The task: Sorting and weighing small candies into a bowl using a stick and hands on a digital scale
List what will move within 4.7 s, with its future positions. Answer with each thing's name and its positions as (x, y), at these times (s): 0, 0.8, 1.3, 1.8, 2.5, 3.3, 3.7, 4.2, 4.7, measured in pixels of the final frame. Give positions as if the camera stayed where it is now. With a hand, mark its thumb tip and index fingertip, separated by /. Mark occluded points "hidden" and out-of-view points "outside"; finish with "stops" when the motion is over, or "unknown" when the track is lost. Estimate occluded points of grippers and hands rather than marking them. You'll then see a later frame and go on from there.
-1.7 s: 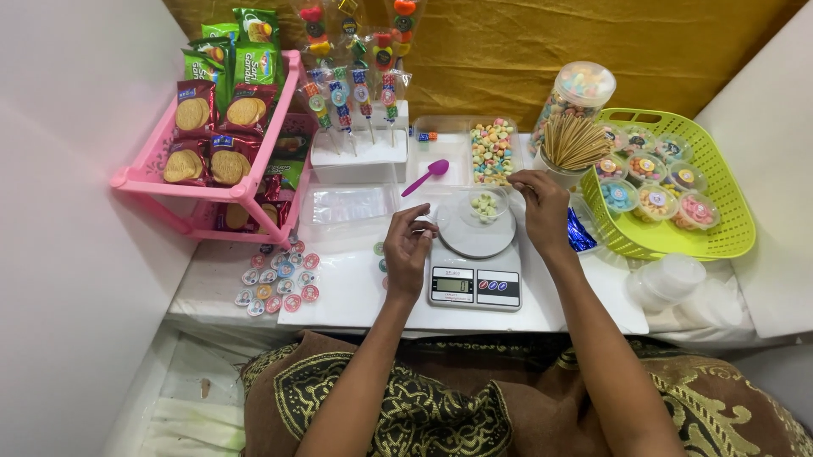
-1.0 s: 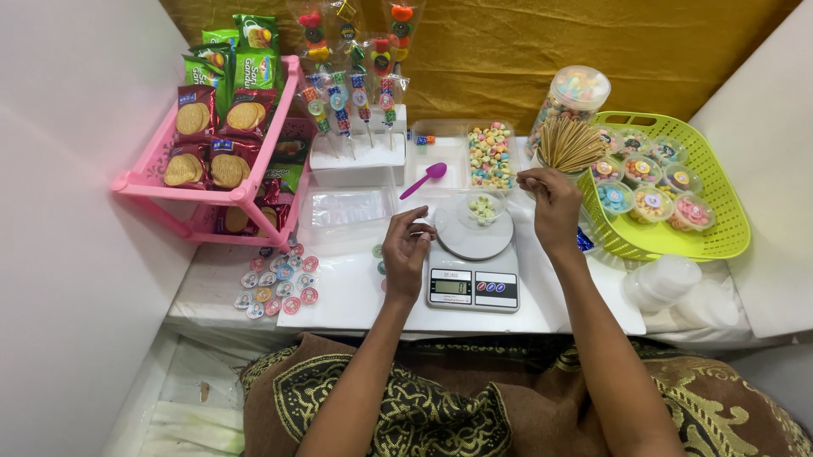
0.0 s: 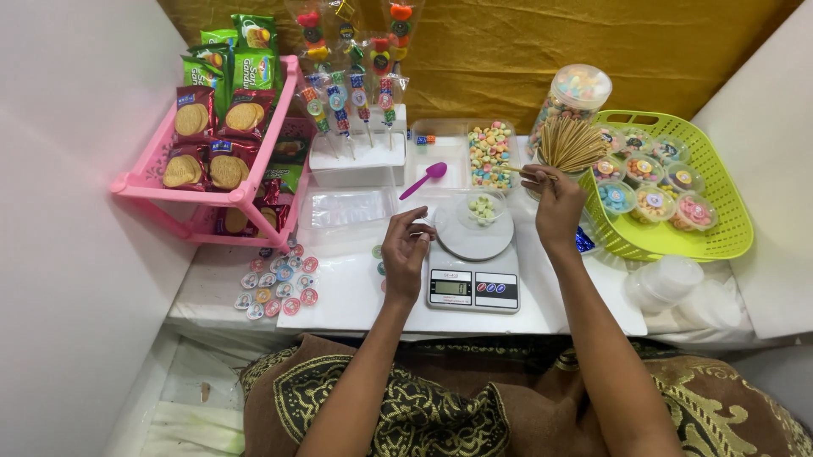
pair of thin wooden sticks: (530, 173) (530, 162) (511, 160) (506, 160) (505, 161) (540, 178) (523, 158) (498, 150) (521, 152)
right hand: (542, 170)/(524, 169) (538, 153)/(526, 162) (511, 150)/(503, 155) (507, 152)/(497, 158) (512, 153)/(499, 158) (561, 161)/(540, 176) (526, 146)/(516, 156) (500, 142)/(492, 149) (533, 140)/(519, 151)

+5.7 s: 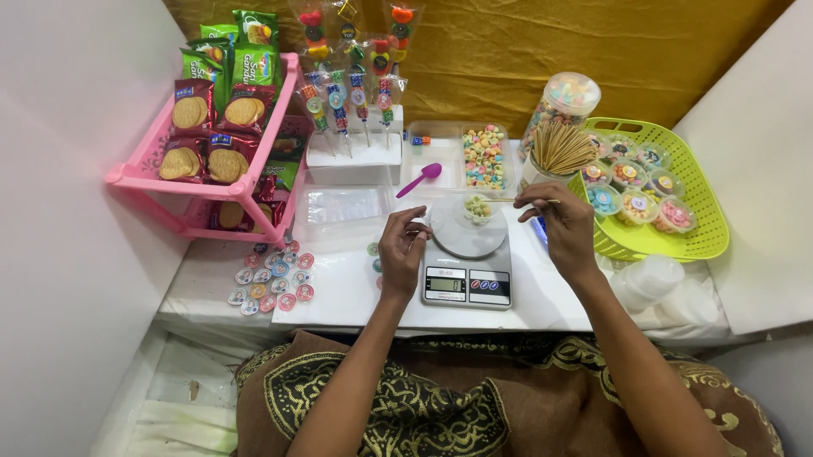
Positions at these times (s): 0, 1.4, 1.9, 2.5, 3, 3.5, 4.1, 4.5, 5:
pair of thin wooden sticks: (525, 201) (523, 202) (512, 202) (510, 201) (509, 178) (502, 160) (494, 131) (493, 132) (487, 132)
right hand: (538, 193)/(518, 199) (534, 184)/(522, 199) (515, 187)/(510, 198) (509, 199)/(507, 200) (511, 175)/(500, 174) (502, 154)/(493, 157) (492, 122)/(485, 133) (487, 125)/(486, 136) (485, 128)/(482, 137)

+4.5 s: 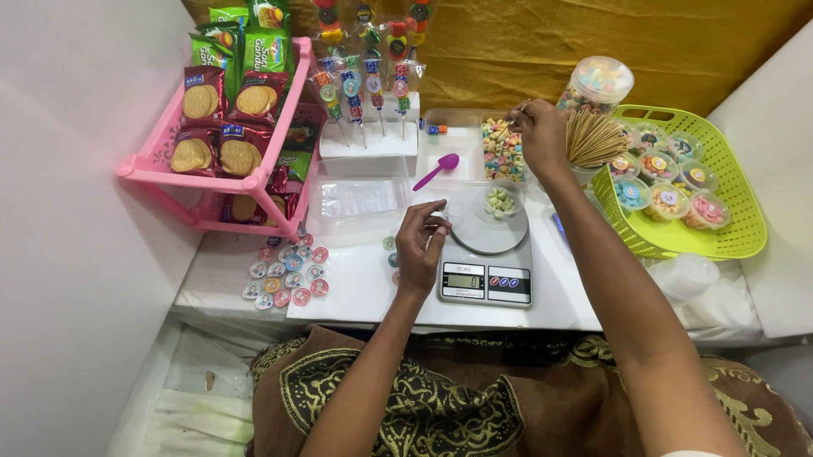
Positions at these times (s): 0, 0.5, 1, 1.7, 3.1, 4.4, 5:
pair of thin wooden sticks: (516, 117) (509, 117) (519, 127) (543, 191) (527, 116) (518, 123) (517, 125)
right hand: (510, 109)/(508, 121) (507, 112)/(504, 122) (518, 116)/(512, 129) (548, 186)/(535, 190) (525, 112)/(524, 126) (513, 114)/(512, 131) (509, 121)/(509, 135)

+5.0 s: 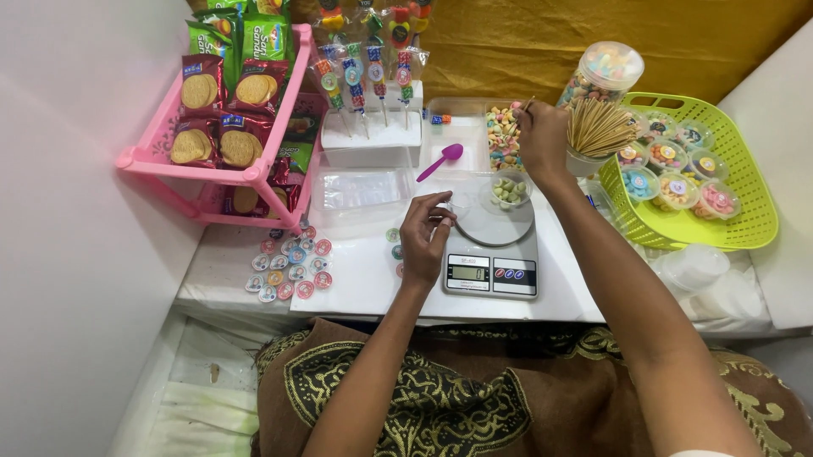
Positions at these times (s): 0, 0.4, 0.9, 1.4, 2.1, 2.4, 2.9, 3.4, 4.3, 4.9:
pair of thin wooden sticks: (522, 113) (517, 113) (514, 117) (533, 114) (536, 128) (537, 123) (529, 122) (526, 119) (536, 158) (514, 115)
right hand: (514, 108)/(513, 123) (510, 108)/(513, 122) (509, 120)/(510, 124) (529, 111)/(526, 112) (534, 126)/(530, 126) (531, 121)/(528, 125) (526, 123)/(523, 125) (523, 121)/(524, 125) (537, 154)/(531, 148) (506, 115)/(506, 113)

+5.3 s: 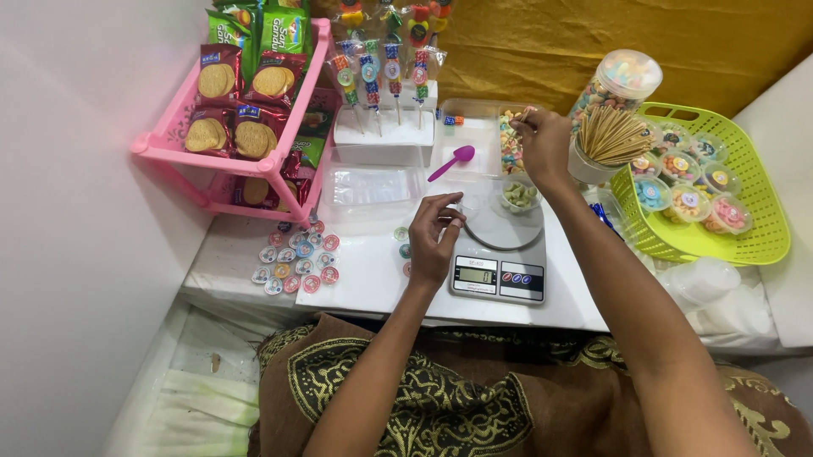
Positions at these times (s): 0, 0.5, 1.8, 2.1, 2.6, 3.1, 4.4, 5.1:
pair of thin wooden sticks: (520, 122) (535, 122) (558, 162) (556, 126) (529, 109) (524, 119) (573, 156) (531, 133)
right hand: (515, 121)/(513, 124) (530, 120)/(530, 124) (554, 158)/(552, 159) (547, 125)/(543, 127) (523, 107)/(521, 107) (517, 121)/(516, 120) (563, 150)/(556, 156) (527, 127)/(521, 131)

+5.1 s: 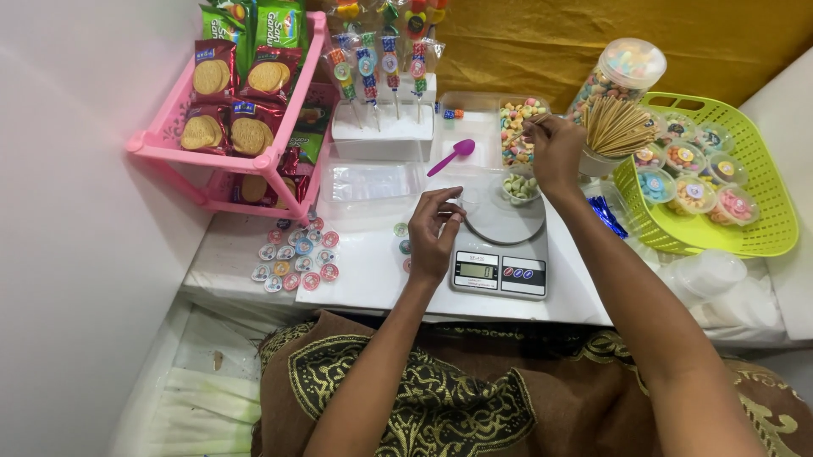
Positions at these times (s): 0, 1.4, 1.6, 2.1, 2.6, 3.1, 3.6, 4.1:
pair of thin wooden sticks: (532, 127) (518, 111) (522, 111) (568, 164) (591, 186) (597, 191) (587, 193) (594, 197)
right hand: (528, 121)/(522, 124) (510, 112)/(509, 113) (513, 113)/(513, 115) (571, 154)/(562, 163) (609, 178)/(597, 182) (617, 185)/(607, 191) (602, 180)/(595, 190) (620, 184)/(608, 196)

